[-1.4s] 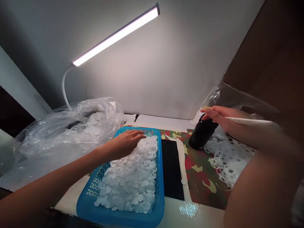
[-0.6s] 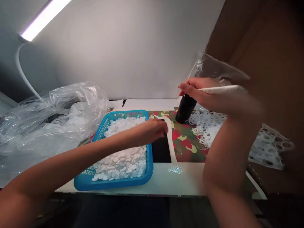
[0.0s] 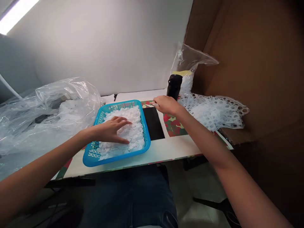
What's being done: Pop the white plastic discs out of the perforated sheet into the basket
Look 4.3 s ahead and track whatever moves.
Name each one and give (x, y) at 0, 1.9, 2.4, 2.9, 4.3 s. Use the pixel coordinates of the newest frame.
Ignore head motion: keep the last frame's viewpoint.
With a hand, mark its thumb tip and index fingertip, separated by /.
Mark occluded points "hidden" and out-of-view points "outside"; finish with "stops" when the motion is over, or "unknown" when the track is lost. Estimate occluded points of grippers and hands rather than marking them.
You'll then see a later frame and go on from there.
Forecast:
blue plastic basket of white discs: (119, 133) (119, 133) (119, 133) (119, 133) (131, 112)
long white craft knife: (153, 103) (159, 111) (159, 111) (161, 111) (163, 113)
right hand: (151, 105)/(155, 106) (159, 114)/(158, 110) (159, 115)/(158, 111) (160, 115)/(159, 111) (160, 114)/(160, 112)

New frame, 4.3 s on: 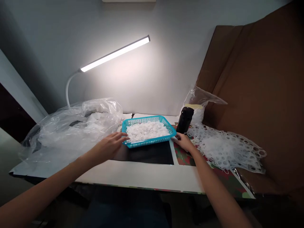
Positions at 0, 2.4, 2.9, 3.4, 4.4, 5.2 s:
blue plastic basket of white discs: (148, 131) (135, 138) stops
long white craft knife: (175, 138) hidden hidden (146, 114) (147, 111) (156, 111)
small white plastic sheet of discs: hidden (88, 113) (89, 112) (128, 116) (137, 121) (137, 124)
left hand: (122, 144)/(130, 141) (86, 107)/(85, 109) (89, 106)/(92, 108) (130, 112)/(129, 115) (135, 115)/(137, 119) (139, 118)/(140, 124)

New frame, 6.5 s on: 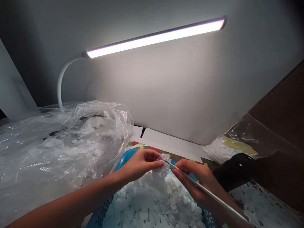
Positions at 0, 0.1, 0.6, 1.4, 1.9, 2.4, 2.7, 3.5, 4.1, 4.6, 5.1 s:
long white craft knife: (204, 190) (204, 190) (205, 193) (196, 198) (211, 188) (242, 178) (218, 188) (203, 185) (198, 190) (214, 176) (252, 181)
small white plastic sheet of discs: (163, 166) (163, 166) (163, 167) (163, 167) (166, 166) (161, 169) (161, 170) (160, 172) (163, 171) (164, 174) (163, 181)
left hand: (168, 164)/(167, 162) (168, 164)/(167, 162) (167, 164)/(167, 162) (167, 165)/(167, 158) (165, 162)/(157, 155) (162, 165)/(157, 163) (162, 164)/(167, 161) (163, 165)/(170, 160) (165, 166)/(167, 153) (165, 169)/(170, 161) (163, 174)/(165, 164)
right hand: (175, 171)/(177, 179) (173, 171)/(176, 179) (175, 171)/(164, 165) (172, 171)/(162, 166) (186, 159)/(179, 155) (207, 151)/(202, 147) (184, 170)/(180, 172) (173, 168)/(169, 167) (174, 165)/(168, 166) (189, 158)/(187, 165) (210, 166)/(208, 169)

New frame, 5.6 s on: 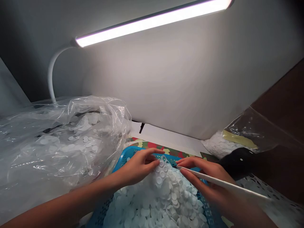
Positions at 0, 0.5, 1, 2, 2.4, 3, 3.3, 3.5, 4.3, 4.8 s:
long white craft knife: (222, 183) (200, 180) (202, 184) (198, 187) (196, 196) (210, 186) (220, 181) (236, 182) (187, 178) (197, 184)
left hand: (162, 162)/(166, 153) (163, 160)/(166, 153) (164, 161)/(165, 152) (167, 170)/(170, 159) (166, 171)/(167, 156) (167, 169)/(167, 150) (165, 169)/(166, 150) (164, 167)/(167, 152) (160, 175)/(169, 167) (161, 172)/(165, 158)
right hand: (183, 167)/(180, 171) (170, 168)/(168, 170) (170, 168)/(166, 169) (169, 168)/(165, 169) (172, 167)/(165, 164) (181, 158)/(175, 156) (194, 151)/(189, 147) (193, 158)/(190, 158) (167, 173)/(166, 178) (171, 167)/(168, 172)

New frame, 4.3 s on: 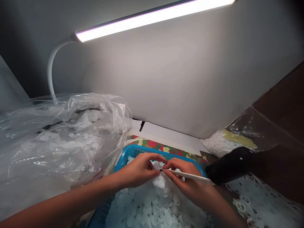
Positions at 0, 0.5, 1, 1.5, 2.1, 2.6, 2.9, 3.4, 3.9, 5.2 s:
long white craft knife: (187, 175) (196, 181) (222, 168) (246, 157) (223, 181) (199, 190) (203, 196) (213, 186) (234, 183) (207, 191)
small white plastic sheet of discs: (159, 175) (160, 173) (164, 169) (164, 171) (167, 165) (163, 169) (164, 166) (166, 162) stops
left hand: (160, 173)/(169, 165) (161, 170)/(165, 156) (166, 166)/(170, 157) (169, 163)/(174, 164) (168, 167)/(170, 153) (169, 171)/(174, 157) (170, 170)/(172, 150) (170, 170)/(173, 150) (168, 171)/(170, 148) (169, 171)/(172, 148)
right hand: (167, 170)/(166, 175) (171, 164)/(168, 169) (189, 150)/(185, 154) (214, 140)/(210, 143) (182, 165)/(176, 163) (172, 168)/(164, 166) (177, 166)/(167, 160) (185, 160)/(176, 153) (189, 164)/(183, 161) (175, 165)/(169, 165)

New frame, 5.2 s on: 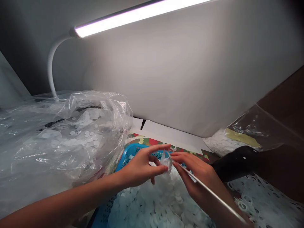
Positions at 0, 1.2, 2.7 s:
long white craft knife: (209, 191) (220, 180) (204, 196)
right hand: (177, 164)/(170, 164) (180, 161)/(177, 164) (175, 165)/(170, 164)

